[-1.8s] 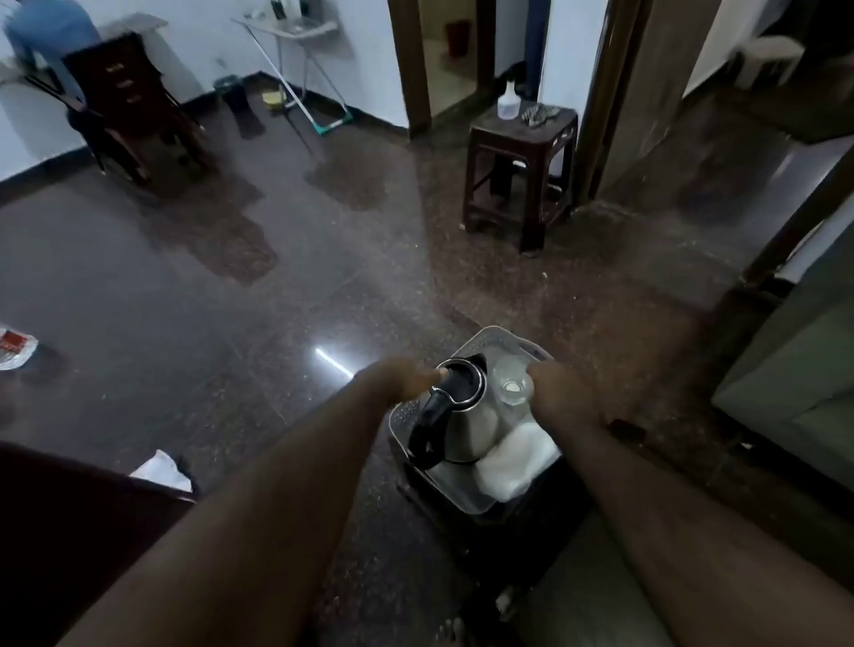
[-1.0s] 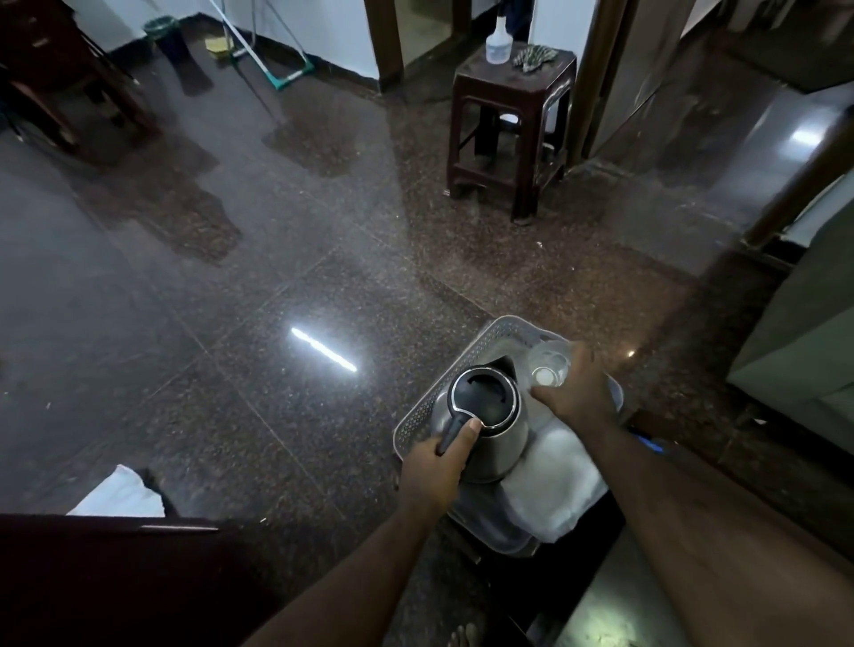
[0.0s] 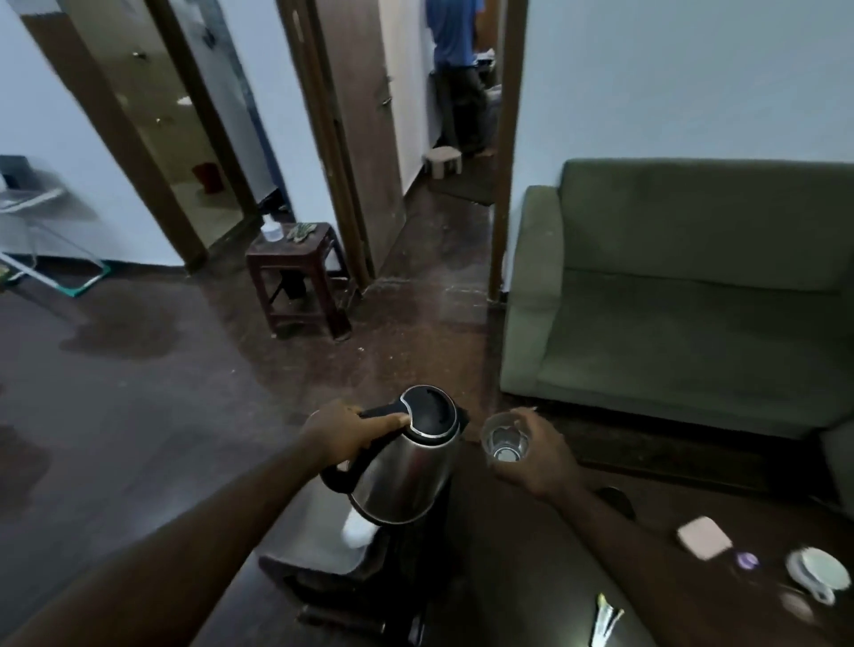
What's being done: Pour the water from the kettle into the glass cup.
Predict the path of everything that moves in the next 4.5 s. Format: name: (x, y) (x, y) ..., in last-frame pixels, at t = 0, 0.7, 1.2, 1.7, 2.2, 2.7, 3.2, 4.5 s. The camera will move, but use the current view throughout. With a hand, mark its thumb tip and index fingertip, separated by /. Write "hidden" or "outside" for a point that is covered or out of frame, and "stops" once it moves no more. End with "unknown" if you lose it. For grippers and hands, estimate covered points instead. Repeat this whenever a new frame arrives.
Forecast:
steel kettle with black handle: (407, 456) (565, 456) (574, 451) (566, 445) (567, 439) (555, 437) (548, 447) (496, 480)
clear drinking glass: (506, 439) (662, 463) (675, 473) (669, 478) (668, 482) (654, 479) (644, 472) (559, 492)
left hand: (406, 417)/(379, 441) (635, 421)/(569, 425) (676, 434)/(620, 399) (666, 434)/(611, 394) (671, 433)/(611, 395) (651, 430)/(598, 389) (638, 432)/(570, 403) (495, 465)/(487, 495)
right hand: (487, 465)/(501, 416) (641, 490)/(661, 441) (654, 492)/(669, 457) (649, 500)/(673, 465) (646, 503)/(668, 472) (633, 502)/(659, 463) (623, 497)/(648, 454) (545, 509)/(564, 483)

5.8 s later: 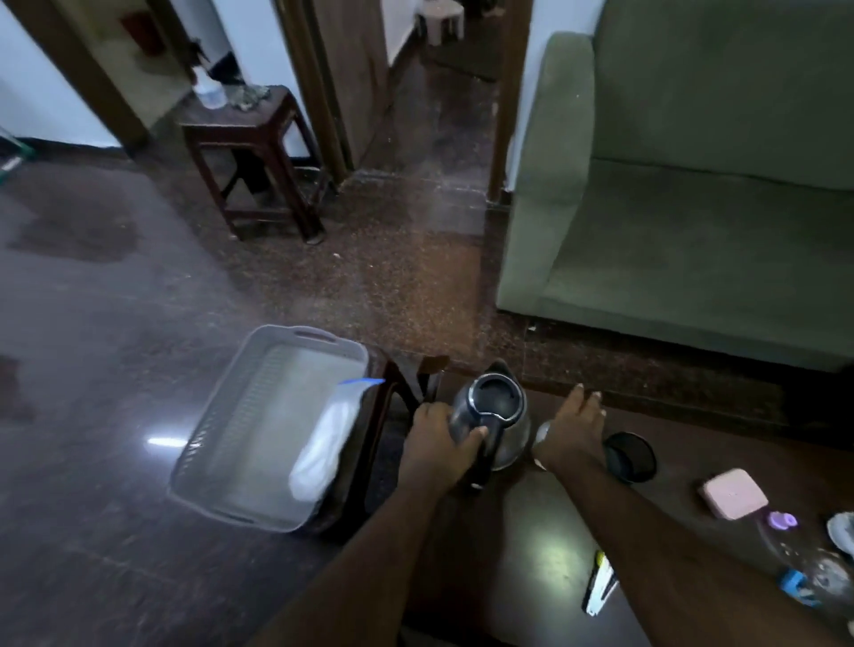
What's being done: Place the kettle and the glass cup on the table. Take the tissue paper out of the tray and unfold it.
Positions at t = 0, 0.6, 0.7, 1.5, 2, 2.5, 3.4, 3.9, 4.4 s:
clear zip bag with blue seal: (330, 438) (330, 438) (330, 438) (315, 429) (353, 345) (525, 278) (685, 284) (611, 379) (524, 513)
white tissue paper: (323, 450) (323, 450) (323, 450) (299, 451) (352, 368) (493, 277) (642, 281) (657, 371) (618, 508)
left hand: (481, 429)/(454, 425) (361, 458)/(358, 413) (361, 457)/(354, 417) (336, 427)/(332, 405) (265, 371)/(264, 365) (467, 311)/(452, 283) (638, 321)/(619, 274) (560, 422)/(562, 378) (465, 550)/(481, 513)
right hand: (543, 434)/(586, 388) (372, 446)/(350, 378) (369, 450)/(353, 381) (356, 439)/(358, 389) (382, 328)/(395, 322) (654, 283)/(658, 283) (848, 291)/(795, 263) (815, 418)/(790, 388) (669, 530)/(668, 523)

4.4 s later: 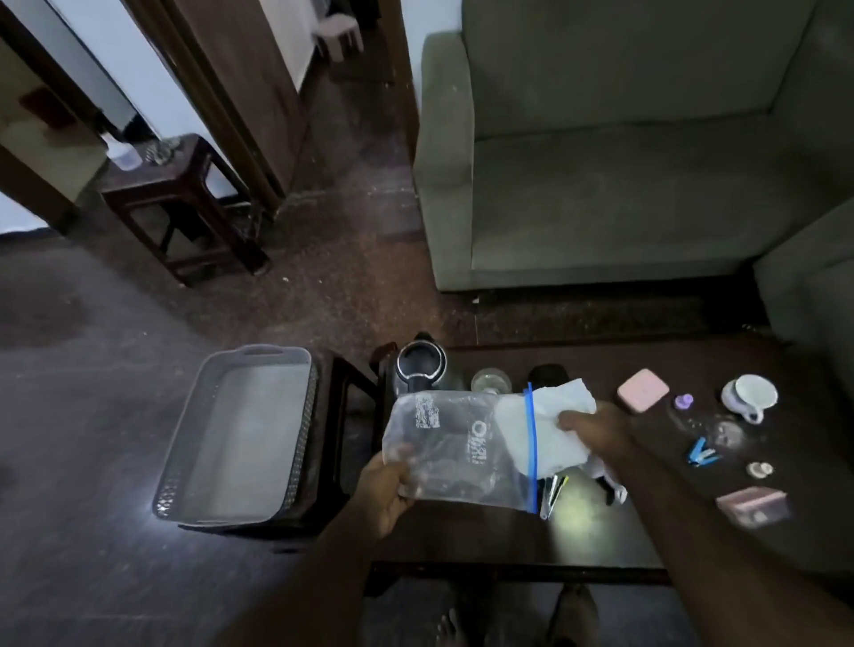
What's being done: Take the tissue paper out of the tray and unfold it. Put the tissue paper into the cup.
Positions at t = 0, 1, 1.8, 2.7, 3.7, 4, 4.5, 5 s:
clear zip bag with blue seal: (460, 448) (481, 468) (481, 454) stops
white tissue paper: (547, 427) (555, 443) (552, 430) (569, 410) (554, 373) (550, 380) stops
white teacup: (611, 483) (611, 483) (611, 483) (611, 483) (611, 483) (611, 483) (645, 484) (681, 422)
left hand: (409, 486)/(419, 455) (452, 470)/(434, 483) (536, 426)/(531, 411) (546, 398)/(546, 398) (550, 376)/(552, 373) (621, 416)/(607, 367) (649, 505)/(649, 457) (671, 428)/(676, 407)
right hand: (562, 424)/(563, 420) (572, 444)/(568, 441) (557, 432)/(548, 425) (601, 382)/(583, 396) (561, 369)/(565, 367) (641, 408)/(659, 365) (702, 448)/(743, 404) (757, 399)/(759, 375)

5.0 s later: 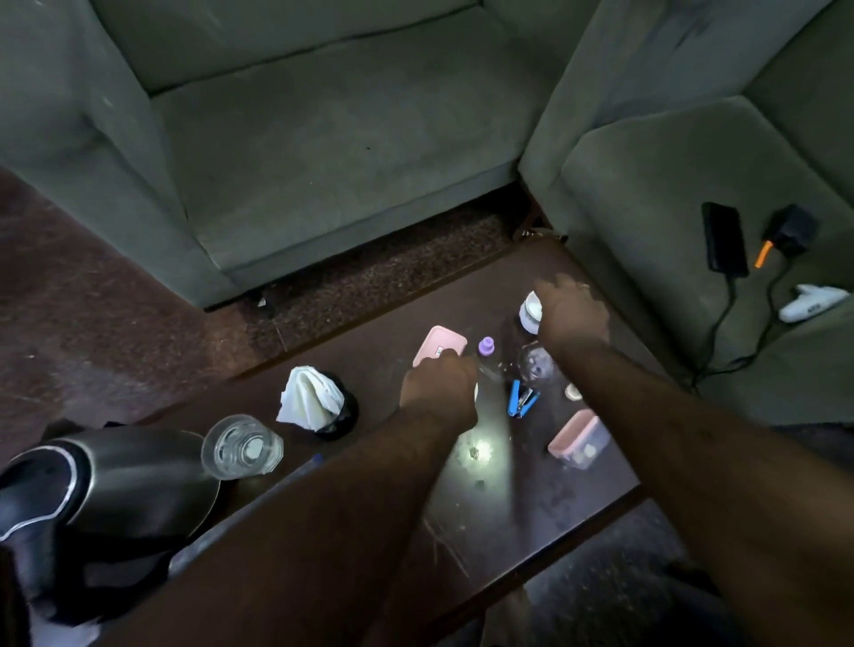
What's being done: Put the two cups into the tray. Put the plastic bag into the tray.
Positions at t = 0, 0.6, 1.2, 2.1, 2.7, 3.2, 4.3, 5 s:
clear zip bag with blue seal: (240, 518) (240, 518) (240, 518) (240, 518) (240, 518) (240, 518) (203, 527) outside
white teacup: (470, 391) (472, 328) outside outside outside outside stops
white teacup: (534, 312) (533, 292) (76, 276) outside outside outside stops
left hand: (466, 400)/(466, 368) (466, 353)/(465, 321) outside outside outside outside (129, 542)/(157, 517) outside
right hand: (544, 317)/(539, 288) (527, 306)/(535, 270) outside/(18, 260) outside outside (0, 534)/outside (269, 576)/(286, 560) outside

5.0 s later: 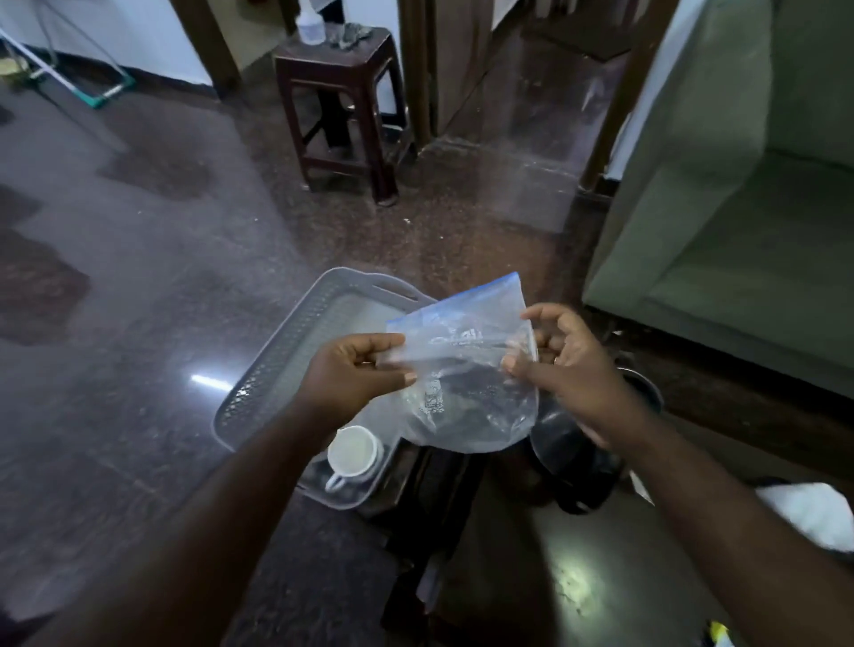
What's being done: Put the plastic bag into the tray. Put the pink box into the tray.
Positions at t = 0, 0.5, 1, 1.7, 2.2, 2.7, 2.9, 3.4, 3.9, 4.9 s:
clear zip bag with blue seal: (463, 367) (386, 355) (392, 370) stops
small pink box: outside outside outside outside outside outside outside outside outside (275, 385)
small clear box with pink lid: outside outside outside outside outside outside outside outside outside (314, 356)
left hand: (411, 386)/(404, 344) (340, 365)/(335, 381) (399, 410)/(410, 386) (641, 339)/(615, 257) outside outside outside outside outside (289, 415)/(289, 374)
right hand: (501, 368)/(516, 320) (394, 296)/(400, 296) (412, 352)/(402, 346) (657, 332)/(741, 269) outside outside outside outside outside (339, 351)/(340, 342)

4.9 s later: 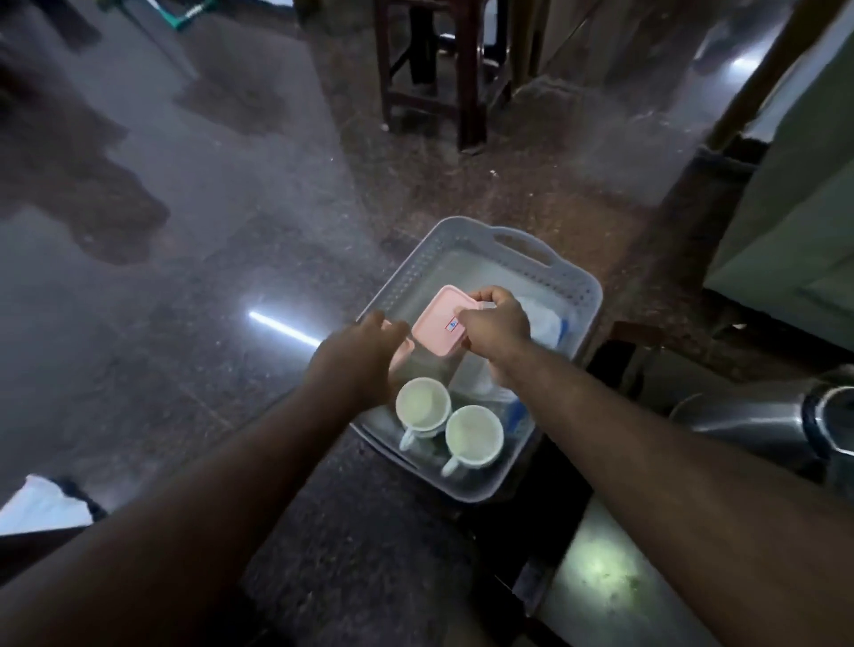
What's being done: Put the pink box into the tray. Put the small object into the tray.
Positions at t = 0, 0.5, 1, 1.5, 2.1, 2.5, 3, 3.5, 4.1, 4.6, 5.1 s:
small pink box: (398, 350) (392, 369) (385, 381) (385, 381) (385, 381) (385, 381) (385, 381) (385, 381) (385, 381) (385, 381) hidden
small clear box with pink lid: (444, 320) (413, 327) (423, 334) (423, 334) (423, 334) (423, 334) (423, 334) (423, 334) (423, 334) (423, 334) hidden
bunch of white and yellow pens: outside outside outside outside outside outside outside outside (777, 214) (452, 283) (475, 253)
small blue clips: outside outside outside outside hidden hidden hidden hidden outside (506, 288) hidden
tiny purple bottle: outside outside outside outside outside outside outside outside (782, 237) (454, 293) hidden
tiny cream bottle: outside outside outside outside outside outside outside outside outside (497, 282) (487, 263)
left hand: (403, 383)/(403, 336) (386, 373)/(378, 316) (659, 323)/(664, 276) outside outside outside outside outside (811, 234)/(778, 225) (452, 287)/(448, 280) (470, 250)/(470, 243)
right hand: (460, 316)/(464, 306) (412, 334)/(424, 320) (697, 323)/(726, 264) outside outside outside outside outside outside (500, 281)/(497, 278) (491, 261)/(491, 256)

